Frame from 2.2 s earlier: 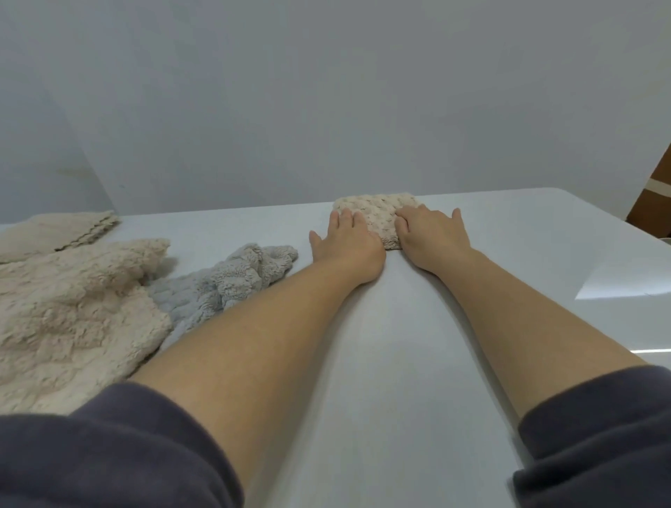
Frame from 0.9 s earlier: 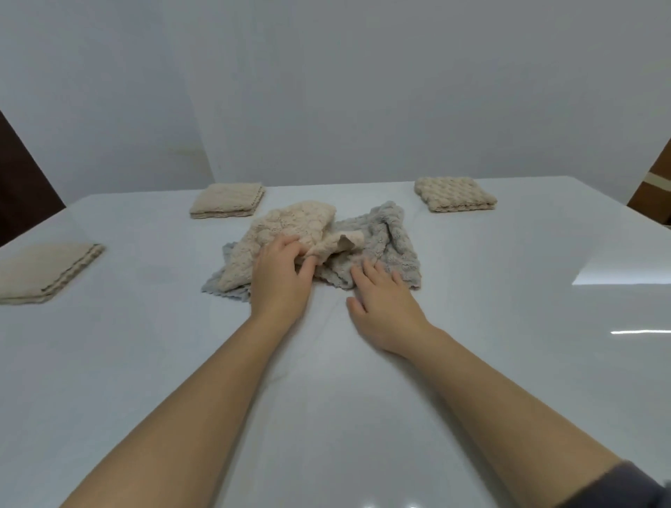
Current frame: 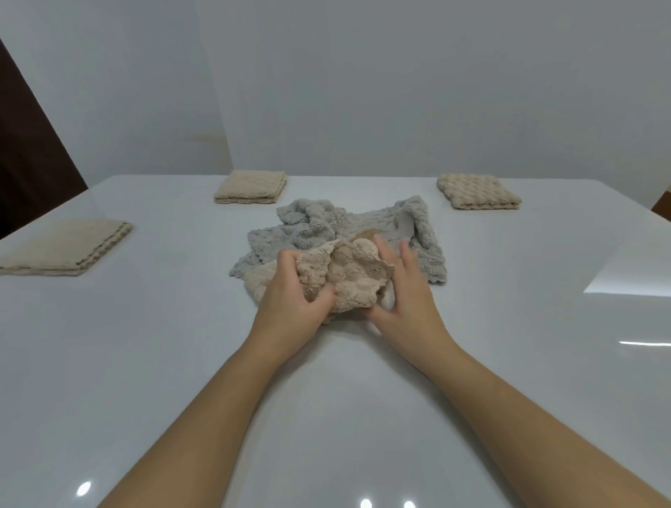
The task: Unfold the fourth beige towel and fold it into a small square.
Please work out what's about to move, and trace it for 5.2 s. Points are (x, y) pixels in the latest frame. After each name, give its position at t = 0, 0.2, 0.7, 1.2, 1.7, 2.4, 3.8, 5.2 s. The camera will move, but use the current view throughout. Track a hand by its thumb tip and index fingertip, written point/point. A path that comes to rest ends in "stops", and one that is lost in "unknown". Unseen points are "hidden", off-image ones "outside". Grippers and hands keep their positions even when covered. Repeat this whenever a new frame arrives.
beige textured towel: (330, 275) (331, 276) (333, 289) (335, 303) (371, 325) (351, 323) (350, 357) (367, 404)
left hand: (335, 280)/(312, 262) (303, 275)/(305, 258) (288, 263)/(301, 250) (289, 260)/(306, 270) (302, 317)/(310, 295) (285, 272)/(286, 270) (286, 335)/(306, 349) outside/(359, 429)
right hand: (357, 297)/(379, 228) (359, 291)/(370, 240) (376, 274)/(370, 280) (375, 273)/(379, 291) (420, 260)/(415, 271) (381, 304)/(376, 297) (410, 272)/(401, 257) (425, 502)/(396, 397)

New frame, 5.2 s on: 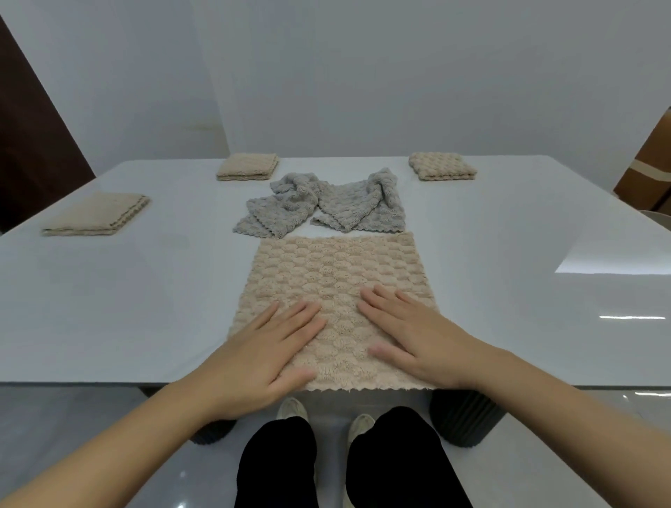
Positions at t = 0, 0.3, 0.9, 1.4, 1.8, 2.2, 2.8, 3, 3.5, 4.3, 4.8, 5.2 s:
beige textured towel: (335, 304) (336, 306) (338, 285) (337, 265) stops
left hand: (317, 368)/(327, 312) (283, 387)/(309, 331) (252, 280)/(260, 285) (269, 230)/(280, 236) (272, 230)/(275, 237) (269, 231)/(265, 217) (322, 235)/(325, 216) (333, 251)/(333, 227) (317, 248)/(311, 228) (277, 236)/(280, 234) (271, 234)/(274, 232) (264, 235)/(267, 221)
right hand: (367, 346)/(355, 296) (392, 399)/(360, 327) (410, 278)/(410, 278) (402, 230)/(398, 240) (399, 229)/(402, 240) (405, 230)/(404, 214) (377, 227)/(372, 214) (355, 253)/(360, 227) (354, 255)/(359, 230) (392, 233)/(390, 229) (395, 231)/(393, 228) (399, 230)/(399, 224)

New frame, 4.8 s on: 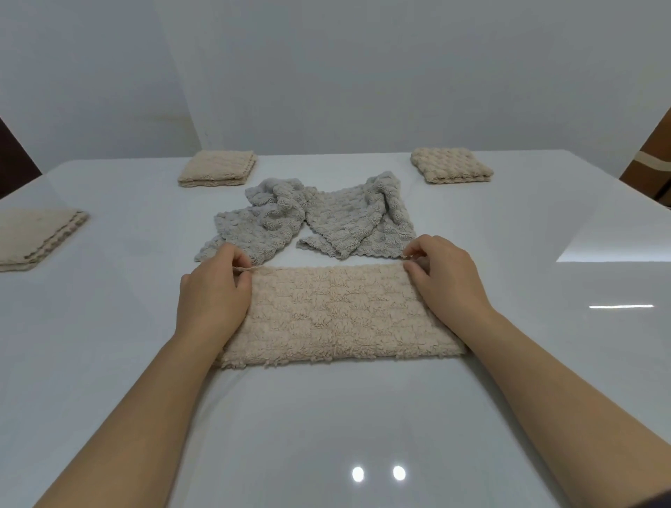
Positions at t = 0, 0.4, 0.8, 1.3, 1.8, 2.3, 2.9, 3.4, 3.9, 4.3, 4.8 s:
left hand: (244, 269)/(248, 266) (235, 269)/(239, 249) (328, 297)/(326, 260) (285, 293)/(277, 260) (281, 294)/(271, 260) (304, 280)/(299, 245) (281, 289)/(268, 259) (282, 291)/(269, 259) (254, 277)/(239, 252) (237, 294)/(226, 297) (254, 284)/(243, 294)
right hand: (407, 260)/(405, 255) (412, 257)/(410, 248) (399, 251)/(397, 226) (349, 296)/(351, 260) (317, 304)/(322, 266) (371, 299)/(384, 263) (370, 300)/(383, 264) (327, 301)/(333, 264) (349, 278)/(355, 241) (332, 294)/(339, 258) (331, 294)/(338, 259)

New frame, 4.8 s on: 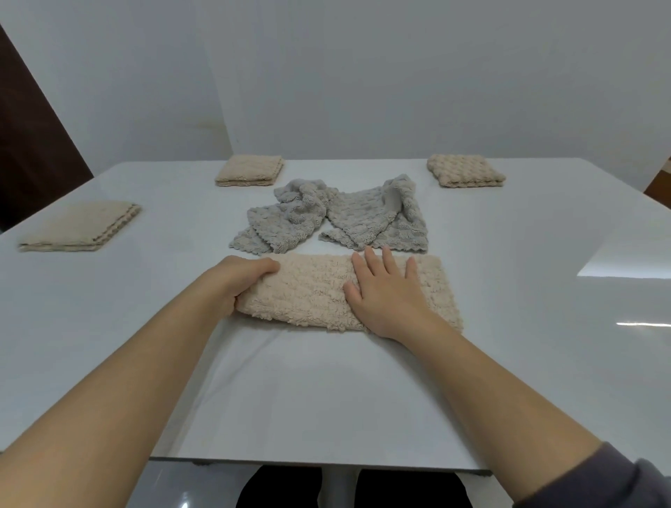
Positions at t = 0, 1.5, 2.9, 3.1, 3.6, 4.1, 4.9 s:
beige textured towel: (346, 293) (369, 290) (333, 293) (370, 283) (396, 289) (391, 296) (379, 314)
left hand: (282, 267)/(271, 276) (336, 263)/(330, 232) (288, 223)/(274, 243) (351, 205)/(368, 228) (381, 266)/(384, 238) (360, 243)/(362, 226) (355, 285)/(357, 267)
right hand: (348, 278)/(355, 249) (374, 265)/(362, 250) (335, 232)/(330, 237) (379, 205)/(340, 230) (409, 269)/(399, 270) (431, 244)/(427, 220) (369, 277)/(373, 247)

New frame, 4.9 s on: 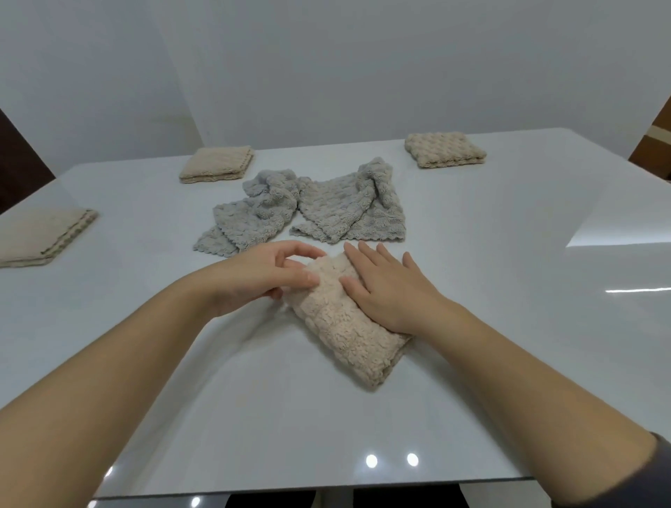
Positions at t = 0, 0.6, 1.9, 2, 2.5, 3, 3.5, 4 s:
beige textured towel: (354, 312) (350, 313) (342, 301) (341, 304) (335, 303) (333, 295) (334, 290) (332, 289)
left hand: (323, 284)/(327, 264) (326, 271)/(316, 289) (305, 265)/(307, 255) (301, 264)/(304, 251) (315, 322)/(316, 273) (318, 355)/(310, 342) (303, 340)/(307, 335) (307, 333)/(291, 335)
right hand: (342, 273)/(346, 240) (343, 276)/(346, 243) (338, 263)/(337, 227) (333, 278)/(333, 245) (335, 274)/(341, 242) stops

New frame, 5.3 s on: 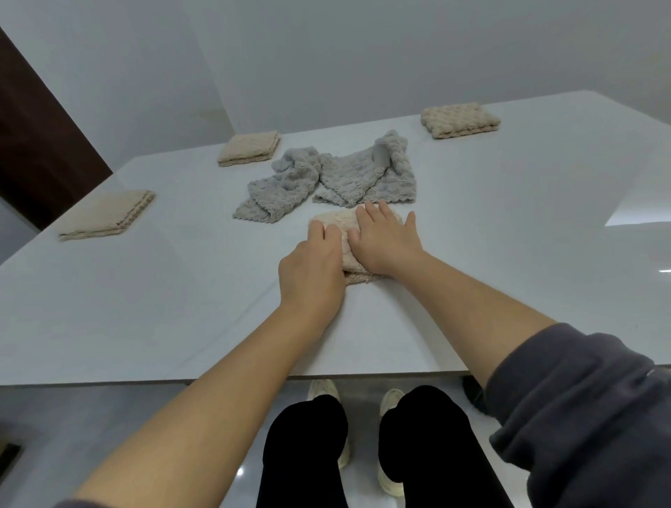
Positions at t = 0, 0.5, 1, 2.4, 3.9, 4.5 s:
beige textured towel: (349, 246) (344, 252) (344, 252) (344, 252) (445, 222) (462, 227)
left hand: (320, 258)/(328, 249) (333, 273)/(336, 229) (322, 234)/(319, 197) (328, 236)/(326, 206) (430, 207)/(399, 178) (444, 186)/(424, 176)
right hand: (354, 226)/(361, 204) (353, 227)/(359, 205) (349, 224)/(350, 191) (351, 230)/(350, 198) (455, 210)/(446, 182) (453, 187)/(443, 187)

